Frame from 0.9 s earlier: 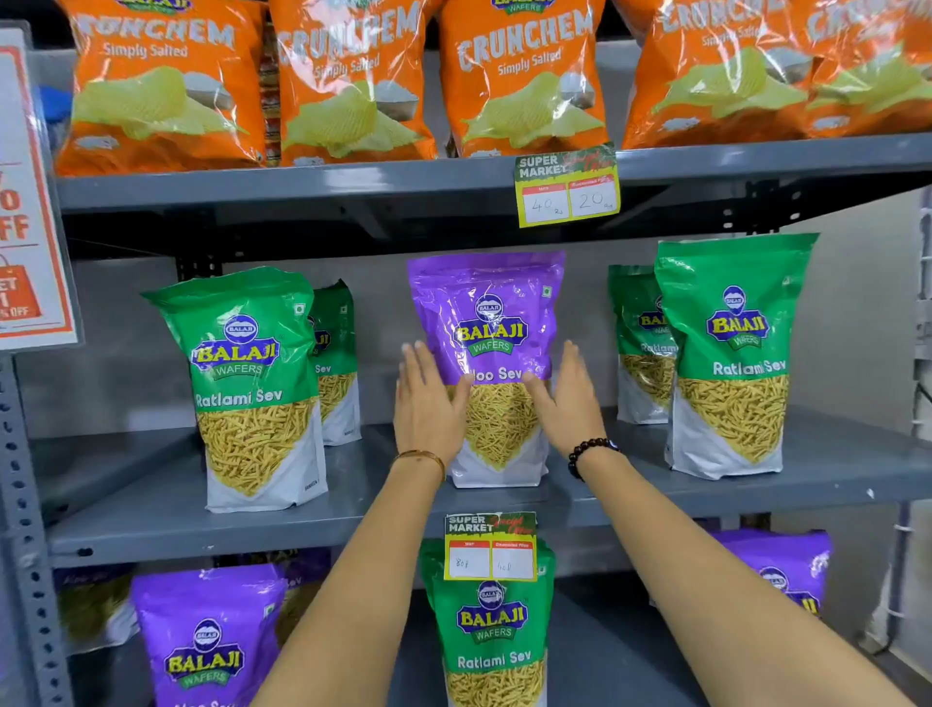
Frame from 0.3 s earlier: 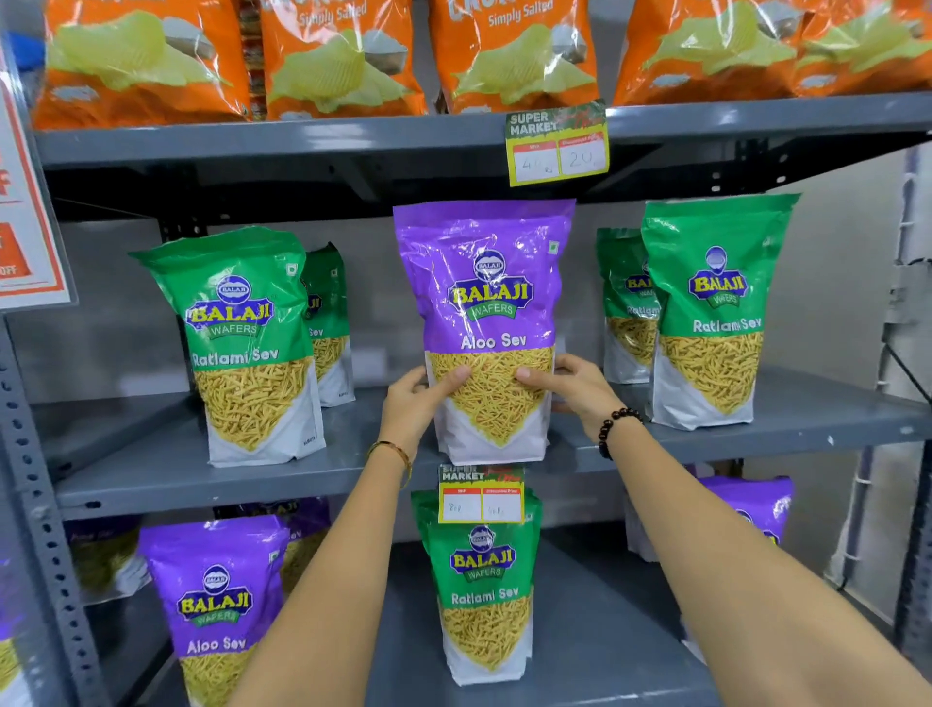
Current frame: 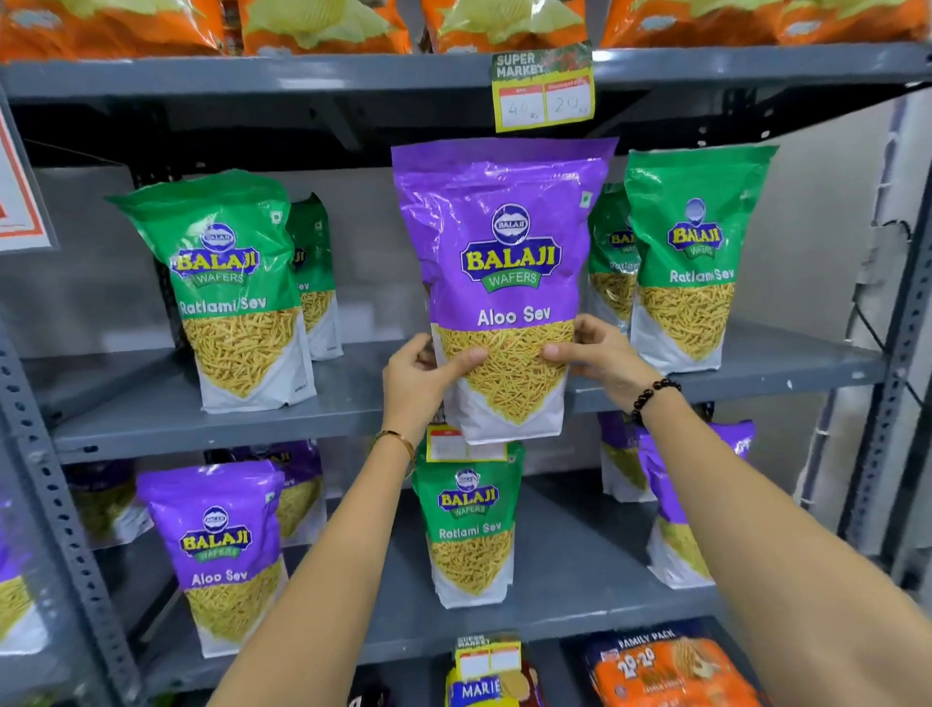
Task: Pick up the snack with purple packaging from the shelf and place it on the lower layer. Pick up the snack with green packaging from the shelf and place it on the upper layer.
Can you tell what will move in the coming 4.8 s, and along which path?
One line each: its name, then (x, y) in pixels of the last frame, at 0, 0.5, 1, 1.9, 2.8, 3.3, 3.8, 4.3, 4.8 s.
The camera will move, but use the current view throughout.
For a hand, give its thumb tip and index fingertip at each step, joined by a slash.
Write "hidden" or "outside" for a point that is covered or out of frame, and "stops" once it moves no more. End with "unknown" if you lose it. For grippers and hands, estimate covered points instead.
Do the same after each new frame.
purple Balaji Aloo Sev snack pouch: (507, 294) (579, 474) (584, 511) stops
green Balaji Ratlami Sev snack pouch: (469, 522) (469, 522) (469, 522) (469, 522) (451, 563) (461, 431) (466, 266) (472, 277) (469, 277)
left hand: (486, 346)/(460, 360) (568, 530)/(545, 506) (572, 554)/(550, 537) (457, 569)/(423, 575) (433, 623)/(413, 600) (430, 503)/(411, 476) (445, 319)/(438, 316) (448, 337)/(448, 344) (459, 378)/(447, 358)
right hand: (539, 355)/(548, 332) (616, 531)/(613, 496) (607, 551)/(616, 528) (515, 586)/(530, 598) (467, 626)/(483, 580) (482, 505)/(498, 464) (496, 318)/(501, 301) (500, 324)/(501, 316) (486, 378)/(500, 342)

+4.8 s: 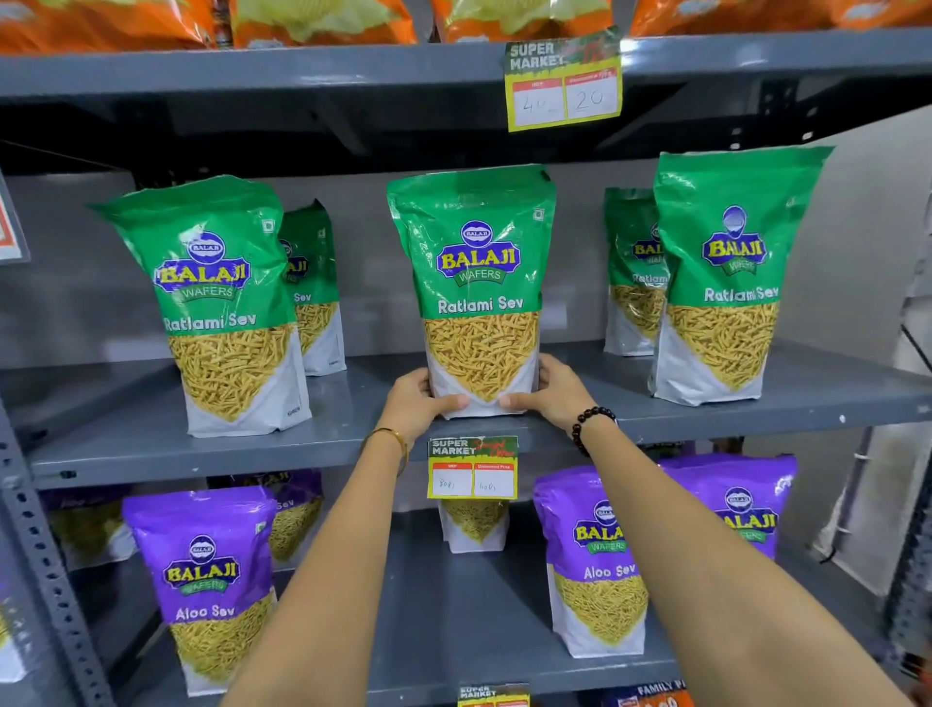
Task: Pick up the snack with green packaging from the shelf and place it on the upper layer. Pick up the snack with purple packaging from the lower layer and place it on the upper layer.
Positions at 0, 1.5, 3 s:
purple Balaji Aloo Sev snack pouch: (596, 561) (593, 552) (482, 564)
green Balaji Ratlami Sev snack pouch: (479, 293) (481, 338) (481, 338)
left hand: (466, 404)/(453, 380) (562, 622)/(552, 593) (471, 627)/(450, 605)
right hand: (496, 404)/(512, 364) (604, 609)/(623, 573) (499, 625)/(518, 590)

